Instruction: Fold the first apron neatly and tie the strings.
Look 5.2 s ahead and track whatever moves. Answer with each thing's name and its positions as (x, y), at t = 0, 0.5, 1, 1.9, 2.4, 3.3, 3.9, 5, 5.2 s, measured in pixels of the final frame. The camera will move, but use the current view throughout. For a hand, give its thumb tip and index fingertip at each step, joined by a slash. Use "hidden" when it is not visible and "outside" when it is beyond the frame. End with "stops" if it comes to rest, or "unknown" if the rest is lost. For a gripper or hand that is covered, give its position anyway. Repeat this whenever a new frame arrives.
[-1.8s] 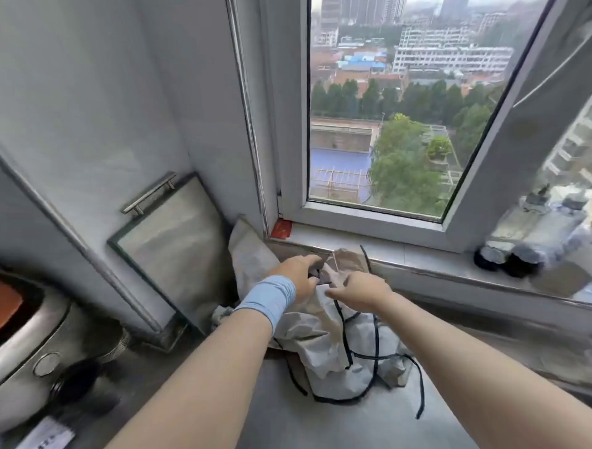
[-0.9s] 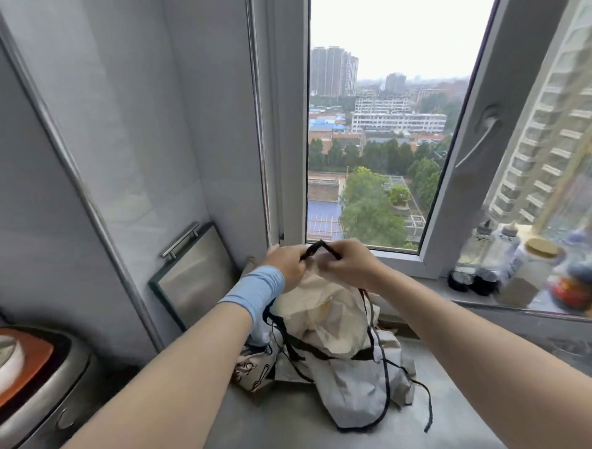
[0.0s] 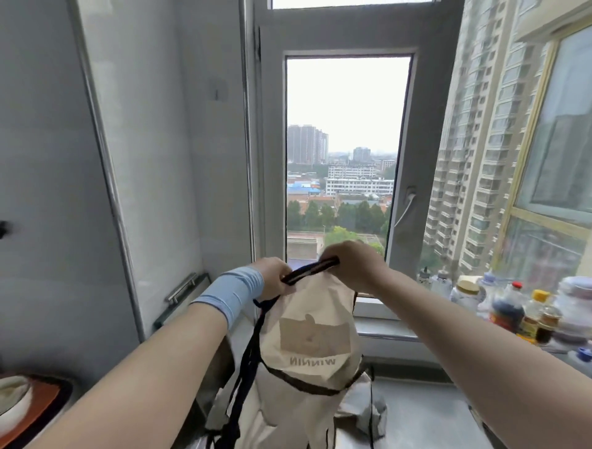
beige apron with black trim and straps: (301, 380) (335, 378) (334, 403) (361, 393) (360, 390) (336, 369) (371, 399) (348, 418) (337, 400)
left hand: (289, 287)/(291, 287) (285, 244)/(287, 240) (283, 316)/(294, 304) (373, 276)/(364, 263) (351, 287)/(354, 275) (321, 299)/(315, 274) (291, 257)/(302, 255) (295, 300)/(297, 304) (289, 307)/(295, 312)
right hand: (330, 261)/(320, 265) (381, 257)/(371, 253) (372, 258)/(365, 261) (376, 265)/(366, 271) (355, 271)/(338, 252) (360, 242)/(362, 246) (396, 251)/(385, 245) (368, 300)/(370, 305) (359, 300)/(361, 302)

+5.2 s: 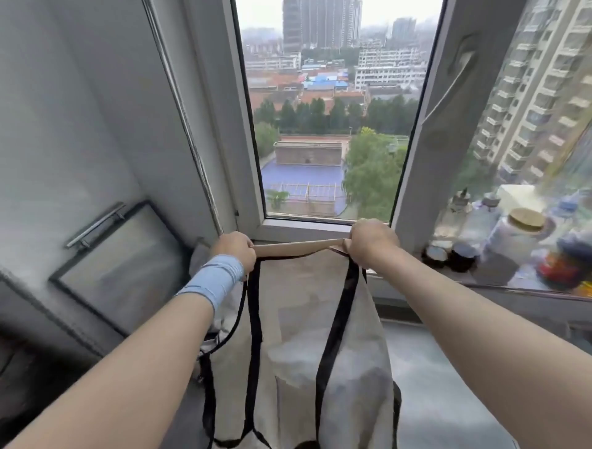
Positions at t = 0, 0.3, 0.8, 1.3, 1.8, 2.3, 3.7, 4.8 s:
beige apron with black trim and straps: (301, 380) (301, 387) (283, 407) (284, 419) (304, 406) (300, 448) (338, 420) outside
left hand: (243, 253)/(255, 258) (271, 287)/(260, 250) (271, 407)/(282, 410) outside outside/(316, 444) outside (299, 320)/(290, 287) (297, 392)/(303, 390)
right hand: (352, 241)/(356, 243) (323, 289)/(333, 255) (318, 412)/(301, 390) outside outside outside (331, 286)/(331, 291) (368, 353)/(372, 338)

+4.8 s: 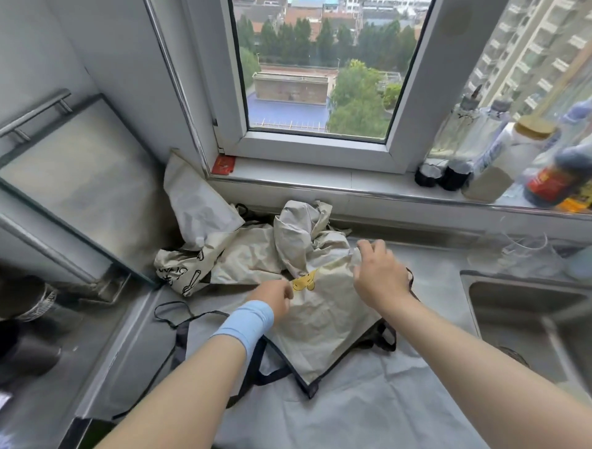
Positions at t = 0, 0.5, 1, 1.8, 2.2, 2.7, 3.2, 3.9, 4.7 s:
beige apron with black trim and straps: (333, 380) (350, 360) (344, 356) (321, 342) (318, 315) (320, 334) (319, 333) (296, 353) (346, 344)
left hand: (286, 299)/(291, 298) (337, 274)/(326, 260) (326, 281)/(321, 272) (245, 259)/(256, 253) (264, 231)/(271, 203) (229, 297)/(235, 294) (209, 395)/(172, 374) (162, 392)/(158, 365) (285, 382)/(296, 364)
right hand: (358, 262)/(362, 248) (360, 239)/(359, 251) (353, 246)/(337, 229) (368, 230)/(361, 233) (335, 225)/(319, 204) (281, 302)/(267, 280) (264, 404)/(255, 359) (242, 432)/(229, 397) (347, 365)/(352, 359)

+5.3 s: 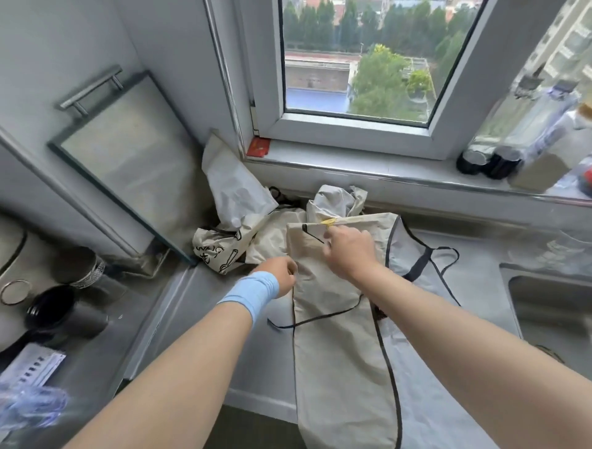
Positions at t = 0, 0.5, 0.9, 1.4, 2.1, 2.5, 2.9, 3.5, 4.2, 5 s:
beige apron with black trim and straps: (370, 338) (365, 328) (358, 316) (345, 330) (340, 327) (337, 319) (323, 328) (323, 328) (323, 328) (339, 332)
crumpled beige apron with black print: (254, 218) (254, 218) (254, 218) (254, 218) (254, 218) (254, 218) (265, 219) (311, 206) (236, 199) (243, 212)
left hand: (292, 276)/(296, 270) (305, 255)/(285, 246) (300, 255)/(293, 254) (281, 229)/(291, 230) (330, 238)/(324, 241) (294, 174)/(301, 149) (334, 212)/(337, 194) (328, 208)/(315, 168) (234, 201)/(227, 164) (307, 222)/(315, 221)
right hand: (327, 241)/(328, 237) (295, 210)/(291, 215) (294, 200)/(299, 198) (314, 233)/(342, 241) (353, 204)/(355, 209) (365, 189)/(356, 187) (353, 240)/(374, 219) (361, 197)/(349, 193) (243, 196)/(260, 164) (351, 239)/(341, 229)

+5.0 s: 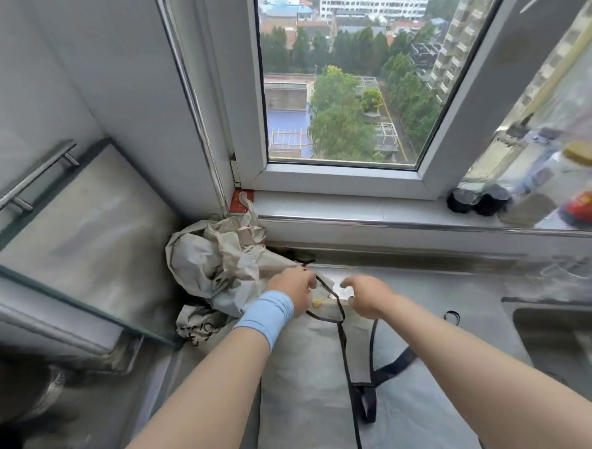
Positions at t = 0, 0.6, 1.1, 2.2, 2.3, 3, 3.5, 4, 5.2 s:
beige apron with black trim and straps: (347, 389) (372, 395) (390, 382) (399, 369) (395, 359) (382, 358) (382, 355) (375, 359) (357, 375)
left hand: (308, 288)/(315, 284) (347, 321)/(351, 315) (386, 364)/(371, 309) (449, 447)/(443, 402) outside/(468, 424) outside outside/(510, 442) outside/(511, 445) (356, 408)/(348, 396)
right hand: (354, 297)/(341, 284) (410, 282)/(398, 279) (395, 324)/(389, 299) (480, 424)/(474, 385) outside/(494, 410) outside outside (551, 447)/(556, 425) (423, 419)/(403, 405)

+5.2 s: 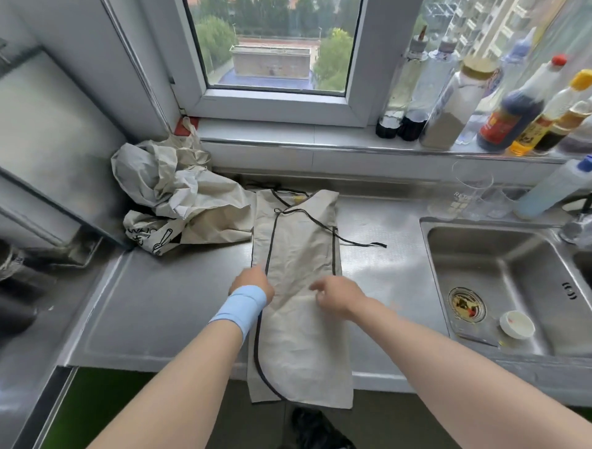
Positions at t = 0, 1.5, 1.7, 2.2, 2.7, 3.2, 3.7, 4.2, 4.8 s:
beige apron with black trim and straps: (301, 292) (292, 286) (297, 277) (299, 260) (299, 254) (314, 261) (309, 262) (311, 286) (312, 288)
left hand: (266, 285)/(264, 281) (245, 216)/(245, 213) (291, 210)/(293, 207) (309, 190)/(312, 188) (321, 178)/(318, 185) (309, 234)/(303, 209) (298, 244)/(287, 228) (294, 311)/(298, 292) (296, 405)/(311, 352)
right hand: (320, 294)/(310, 289) (318, 206)/(310, 201) (342, 204)/(342, 194) (322, 191)/(326, 185) (316, 200)/(326, 209) (314, 219)/(316, 193) (303, 239)/(307, 219) (319, 301)/(314, 278) (339, 379)/(334, 355)

